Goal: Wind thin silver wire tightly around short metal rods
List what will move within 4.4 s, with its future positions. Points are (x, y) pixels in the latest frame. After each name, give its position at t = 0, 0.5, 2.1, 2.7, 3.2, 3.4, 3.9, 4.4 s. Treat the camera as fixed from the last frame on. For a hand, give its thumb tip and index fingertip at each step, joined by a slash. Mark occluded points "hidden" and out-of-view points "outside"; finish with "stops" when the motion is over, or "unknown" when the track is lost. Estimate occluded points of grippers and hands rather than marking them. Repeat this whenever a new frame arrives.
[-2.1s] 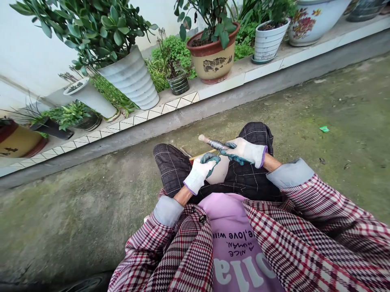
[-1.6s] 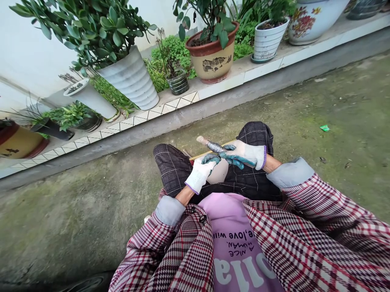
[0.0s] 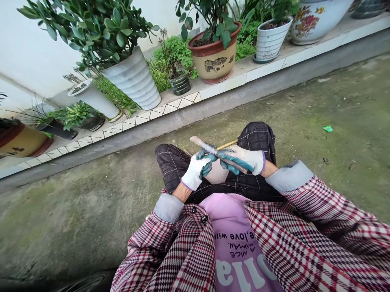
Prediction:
short rod wrapped with silver wire: (217, 153) (213, 155) (223, 155) (220, 149) (221, 171) (225, 171) (224, 158) (225, 150)
left hand: (214, 159)/(209, 157) (211, 156)/(210, 151) (213, 162)/(213, 162) (213, 165)/(218, 163) (213, 165)/(215, 164) (214, 167)/(215, 168) (218, 165)/(220, 165) (216, 167)/(219, 165)
right hand: (218, 157)/(220, 161) (218, 158)/(221, 166) (226, 159)/(226, 158) (223, 154)/(227, 158) (229, 173)/(229, 174) unknown

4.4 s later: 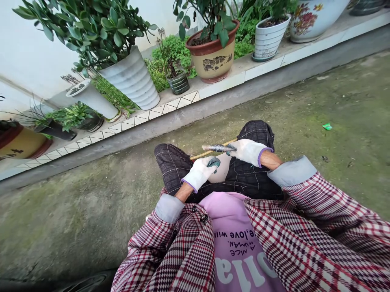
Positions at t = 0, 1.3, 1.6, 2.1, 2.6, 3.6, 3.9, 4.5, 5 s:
short rod wrapped with silver wire: (224, 148) (220, 150) (219, 149) (225, 170) (220, 148) (222, 167) (222, 154) (216, 148) (221, 171)
left hand: (216, 166)/(218, 164) (215, 161)/(217, 159) (217, 161)/(219, 160) (212, 167)/(215, 166) (214, 161)/(216, 158) (210, 164)/(212, 164) (212, 160)/(214, 160) (213, 158)/(215, 158) (212, 165)/(215, 164)
right hand: (229, 154)/(231, 153) (224, 155)/(223, 153) (221, 154)/(223, 155) unknown

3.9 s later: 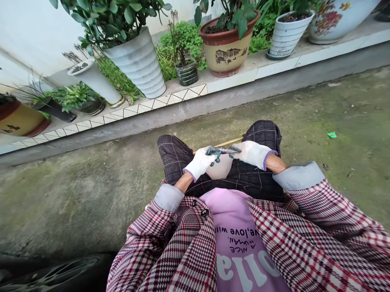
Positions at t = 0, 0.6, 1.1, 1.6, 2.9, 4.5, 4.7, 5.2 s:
short rod wrapped with silver wire: (227, 151) (223, 143) (225, 167) (228, 149) (226, 147) (225, 146) (225, 142) (226, 164)
right hand: (230, 158)/(231, 156) (227, 150)/(229, 151) (232, 170)/(233, 171) (231, 155)/(232, 154) (232, 155)/(233, 153) (231, 152)/(230, 149) (230, 149)/(231, 149) (233, 169)/(234, 168)

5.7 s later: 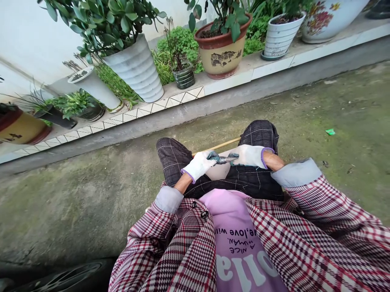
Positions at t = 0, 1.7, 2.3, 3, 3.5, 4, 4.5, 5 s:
short rod wrapped with silver wire: (226, 160) (226, 151) (223, 151) (225, 142) (226, 147) (227, 152) (225, 160) (227, 169)
left hand: (216, 161)/(219, 161) (216, 158)/(217, 157) (218, 156)/(218, 147) (217, 154)/(219, 152) (217, 165)/(218, 166) (217, 160)/(218, 160) (217, 160)/(218, 160) (215, 165)/(218, 166)
right hand: (230, 163)/(228, 161) (228, 157)/(228, 155) (225, 155)/(227, 160) (225, 146)/(228, 149) unknown

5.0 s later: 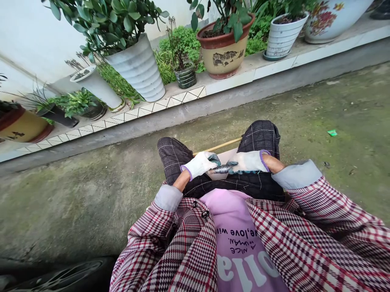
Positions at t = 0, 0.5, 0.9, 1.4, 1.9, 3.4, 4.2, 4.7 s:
short rod wrapped with silver wire: (227, 169) (226, 149) (226, 145) (226, 149) (227, 153) (227, 152) (226, 166) (227, 163)
left hand: (216, 165)/(219, 166) (219, 156)/(219, 156) (221, 157)/(221, 156) (216, 168)/(219, 168) (217, 156)/(218, 157) (217, 159)/(220, 158) (217, 160)/(218, 159) (216, 161)/(219, 162)

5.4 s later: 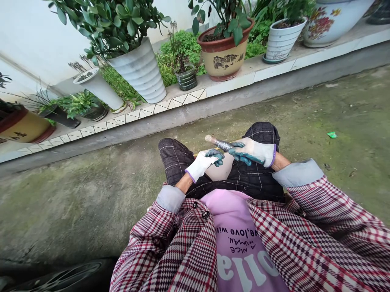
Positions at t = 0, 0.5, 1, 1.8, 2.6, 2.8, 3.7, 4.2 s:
short rod wrapped with silver wire: (227, 147) (228, 169) (228, 154) (228, 152) (226, 161) (227, 151) (227, 167) (224, 149)
left hand: (221, 159)/(222, 157) (217, 165)/(220, 165) (217, 158)/(218, 158) (218, 157)/(219, 158) (214, 159)/(217, 159) (216, 158)/(218, 158) (215, 162)/(217, 161) (212, 154)/(214, 154)

